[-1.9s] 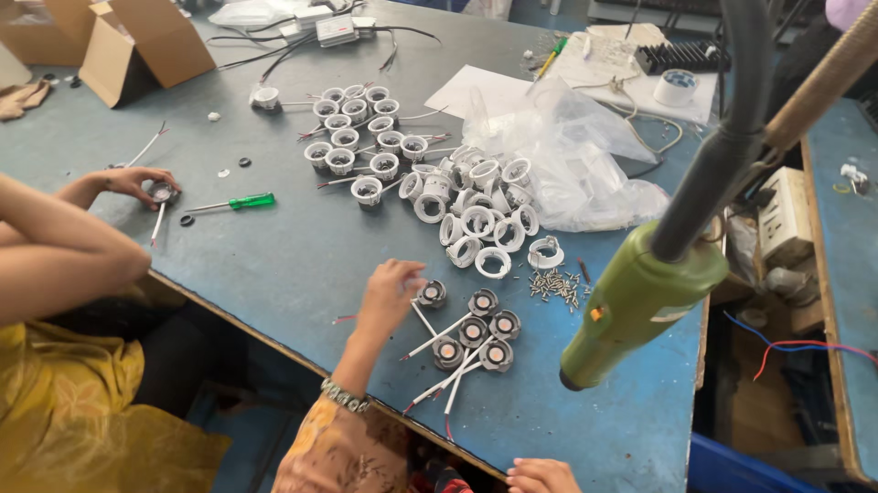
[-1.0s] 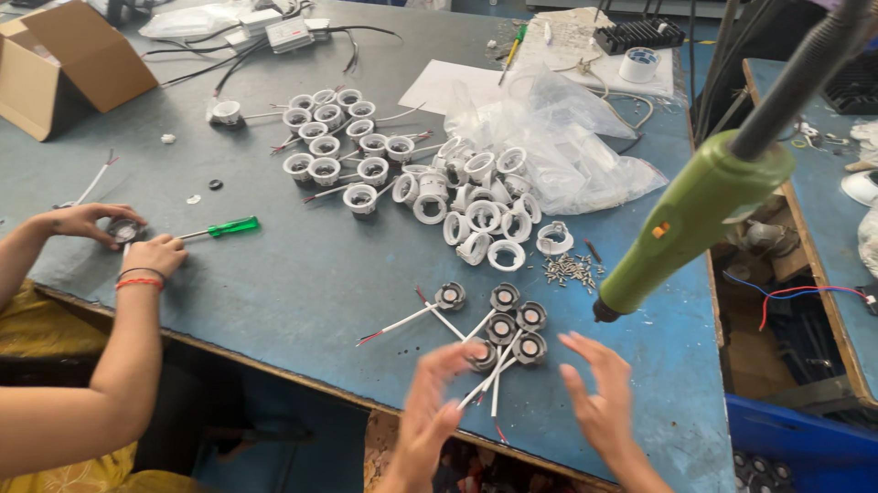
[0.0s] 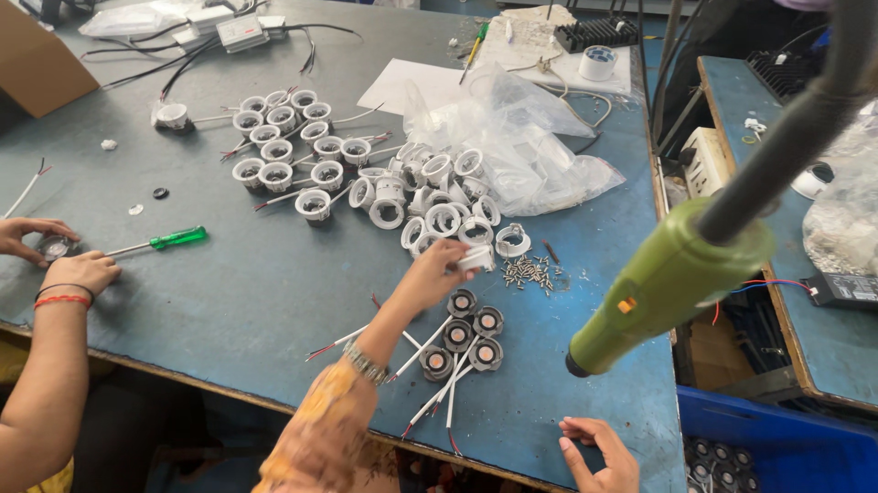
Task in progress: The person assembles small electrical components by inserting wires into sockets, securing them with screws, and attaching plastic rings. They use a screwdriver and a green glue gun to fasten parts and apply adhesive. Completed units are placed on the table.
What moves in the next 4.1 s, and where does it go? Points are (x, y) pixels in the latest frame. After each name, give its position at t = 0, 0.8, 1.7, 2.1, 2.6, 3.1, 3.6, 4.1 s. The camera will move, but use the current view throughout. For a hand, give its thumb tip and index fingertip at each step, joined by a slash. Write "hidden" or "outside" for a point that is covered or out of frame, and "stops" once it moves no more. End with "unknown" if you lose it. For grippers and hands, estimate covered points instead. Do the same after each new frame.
white plastic ring with spring clips: (475, 259) (428, 369) (496, 385) (496, 385) (523, 407) (523, 416) stops
grey round LED module with white wire: (486, 353) (476, 340) (550, 432) (547, 429) (522, 416) stops
left hand: (471, 276)/(472, 256) (437, 385)/(430, 364) (468, 391)/(497, 380) (491, 430)/(500, 357) (532, 444)/(522, 370) (535, 443)/(522, 381) (530, 442)/(528, 381) (528, 452)/(527, 378)
right hand: (567, 442)/(570, 421) (466, 361)/(473, 317) (538, 456)/(553, 410) (552, 459)/(555, 406) (531, 445)/(554, 381) (534, 446)/(553, 378) (532, 443)/(546, 377) (530, 444)/(540, 382)

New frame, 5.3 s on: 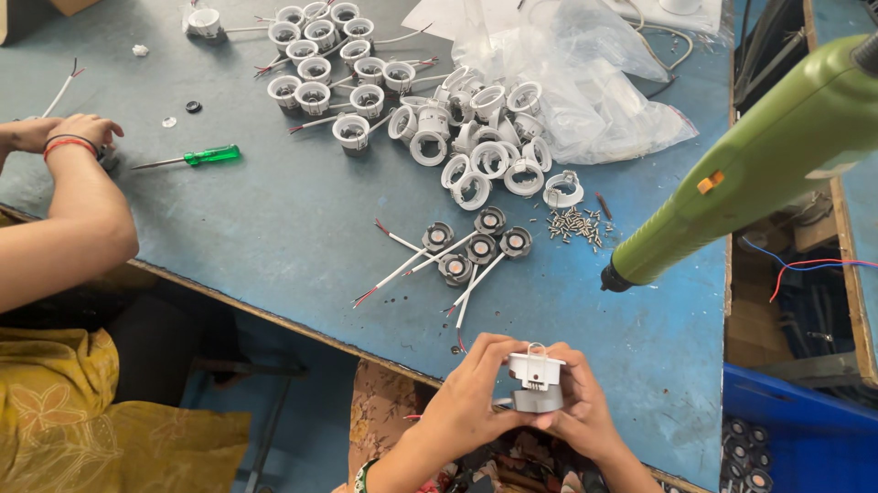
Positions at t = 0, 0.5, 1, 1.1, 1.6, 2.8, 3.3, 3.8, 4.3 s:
white plastic ring with spring clips: (536, 368) (543, 380) (544, 384) (544, 385) (509, 363) (505, 400) (498, 416) (488, 437) (490, 424)
grey round LED module with white wire: (538, 398) (543, 406) (543, 412) (543, 413) (525, 384) (527, 412) (526, 428) (519, 447) (516, 438)
left hand: (536, 419)/(524, 344) (534, 420)/(532, 362) (530, 421)/(529, 368) (531, 421)/(529, 368) (482, 365)/(496, 363) (499, 415)/(516, 371) (502, 450)/(517, 377) (494, 481)/(513, 402) (493, 468)/(509, 385)
right hand: (538, 421)/(541, 358) (531, 434)/(544, 362) (526, 437)/(545, 370) (525, 437)/(545, 370) (508, 406)/(517, 339) (519, 432)/(540, 391) (524, 439)/(541, 420) (514, 460)/(530, 453) (502, 468)/(528, 418)

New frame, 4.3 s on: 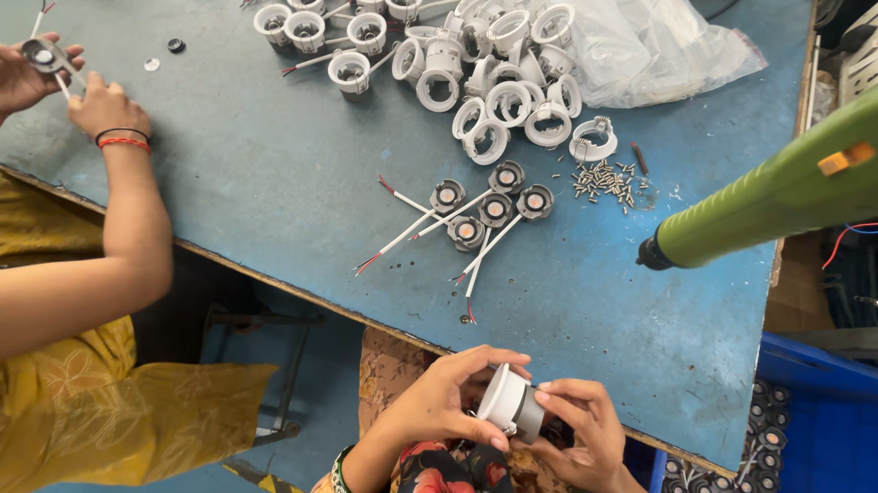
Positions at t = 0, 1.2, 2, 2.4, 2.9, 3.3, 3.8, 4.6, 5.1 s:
white plastic ring with spring clips: (502, 398) (515, 387) (546, 359) (557, 359) (552, 362) (538, 325) (540, 335) (537, 363) (549, 386)
grey round LED module with white wire: (530, 414) (526, 410) (549, 387) (556, 386) (552, 387) (541, 350) (511, 337) (536, 391) (548, 412)
left hand: (503, 449)/(524, 360) (523, 369)/(521, 373) (554, 433)/(535, 335) (553, 404)/(553, 336) (549, 395)/(550, 337) (544, 372)/(533, 313) (488, 332)/(532, 324) (535, 414)/(532, 350) (546, 421)/(541, 359)
right hand: (513, 439)/(543, 393) (505, 435)/(538, 352) (532, 401)/(552, 345) (536, 404)/(570, 342) (527, 406)/(567, 342) (527, 363)/(555, 308) (517, 371)/(546, 312) (535, 420)/(543, 344) (547, 423)/(557, 365)

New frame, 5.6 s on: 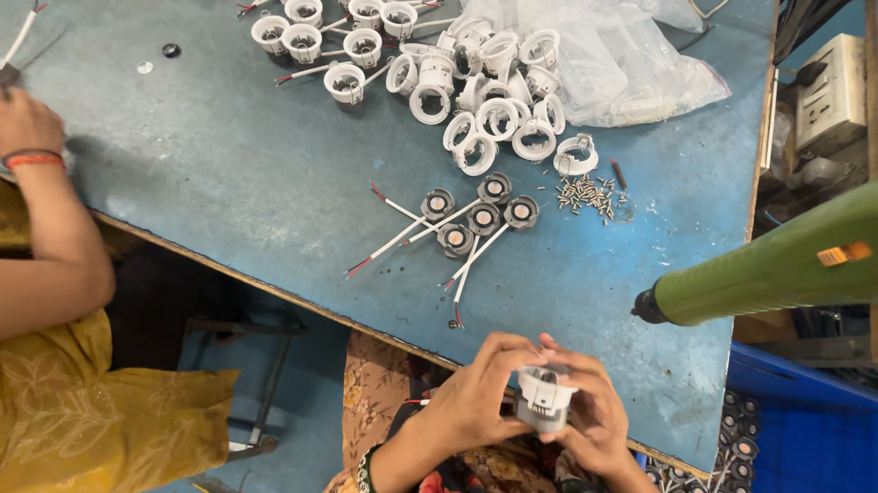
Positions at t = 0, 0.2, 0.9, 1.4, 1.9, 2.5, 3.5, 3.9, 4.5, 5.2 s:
white plastic ring with spring clips: (546, 388) (551, 394) (545, 388) (552, 366) (560, 352) (565, 371) (605, 376) (555, 348) (539, 353) (541, 359)
grey round LED module with white wire: (542, 415) (545, 419) (537, 411) (561, 393) (561, 378) (565, 400) (594, 405) (553, 373) (536, 373) (539, 378)
left hand: (541, 425)/(535, 360) (539, 425)/(541, 367) (514, 405)/(535, 362) (535, 428)/(529, 331) (430, 477)/(436, 416) (550, 413)/(541, 340) (565, 403)/(569, 344) (509, 384)/(452, 291) (521, 382)/(531, 324) (526, 385)/(534, 339)
right hand: (543, 434)/(558, 377) (547, 442)/(563, 382) (524, 421)/(552, 372) (571, 408)/(562, 346) (569, 397)/(573, 341) (565, 423)/(579, 359) (583, 426)/(623, 355) (542, 389)/(564, 337) (526, 386)/(539, 338) (530, 388)/(553, 344)

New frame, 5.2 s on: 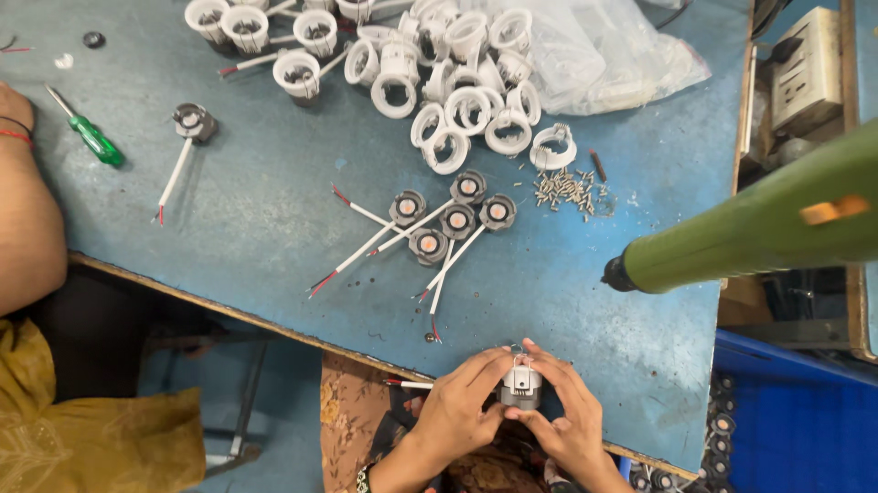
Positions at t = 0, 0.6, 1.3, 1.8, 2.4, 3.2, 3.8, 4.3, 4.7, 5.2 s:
white plastic ring with spring clips: (521, 377) (532, 360) (540, 362) (541, 364) (552, 367) (554, 369) stops
grey round LED module with white wire: (520, 397) (530, 383) (539, 385) (541, 386) (544, 388) (547, 390) (546, 387) stops
green electric screwdriver: (775, 216) (775, 216) (775, 216) (775, 216) (775, 216) (775, 216) (746, 426) (752, 452) (735, 435) (676, 408)
small metal screw: hidden hidden hidden (574, 218) (568, 381) hidden hidden hidden hidden hidden
left hand: (507, 406)/(512, 358) (535, 395)/(530, 345) (547, 398)/(536, 351) (546, 401)/(537, 353) (548, 406)/(557, 353) (551, 404)/(557, 357) (557, 400)/(565, 353) (558, 403)/(568, 353) (562, 402)/(570, 350) (560, 394)/(569, 349)
right hand: (511, 407)/(532, 360) (589, 253)/(595, 234) (568, 205)/(563, 191) (577, 225)/(578, 219) (588, 384)/(582, 375) (715, 341)/(689, 303) outside/(757, 376) outside/(762, 428) (783, 474)/(745, 412) (723, 440)/(708, 415)

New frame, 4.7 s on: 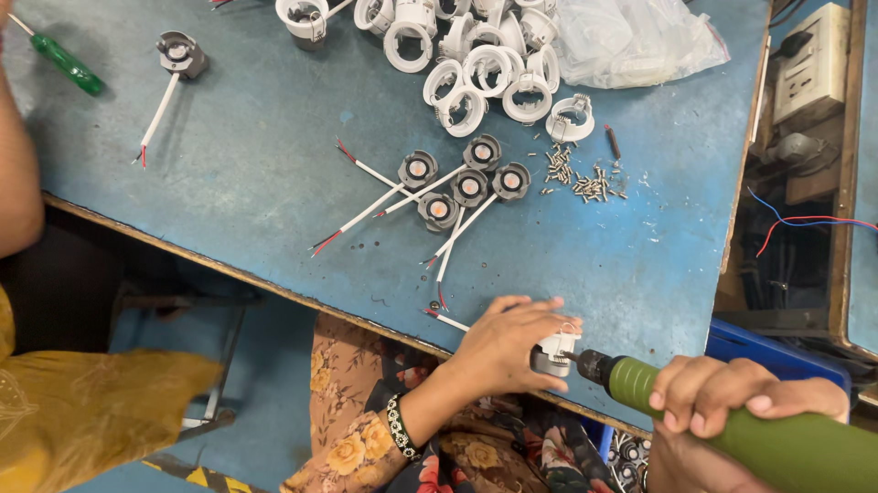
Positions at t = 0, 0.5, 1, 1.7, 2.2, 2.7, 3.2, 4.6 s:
white plastic ring with spring clips: (558, 344) (558, 343) (553, 330) (544, 347) (543, 344) (527, 339) stops
grey round LED module with white wire: (550, 363) (548, 362) (547, 351) (542, 371) (542, 366) (519, 359) stops
green electric screwdriver: (761, 431) (706, 409) (849, 386) outside stops
left hand: (558, 382)/(573, 331) (556, 374)/(572, 329) (553, 368)/(567, 312) (535, 402)/(534, 326) (549, 382)/(534, 326) (538, 381)/(549, 311) (535, 386)/(541, 327) (536, 382)/(537, 325)
right hand: (809, 473)/(767, 407) (749, 436)/(736, 410) (828, 472)/(856, 356) (536, 391)/(560, 325) (540, 386)/(563, 326) (529, 365)/(545, 321) (607, 226)/(610, 210) (597, 274)/(595, 254)

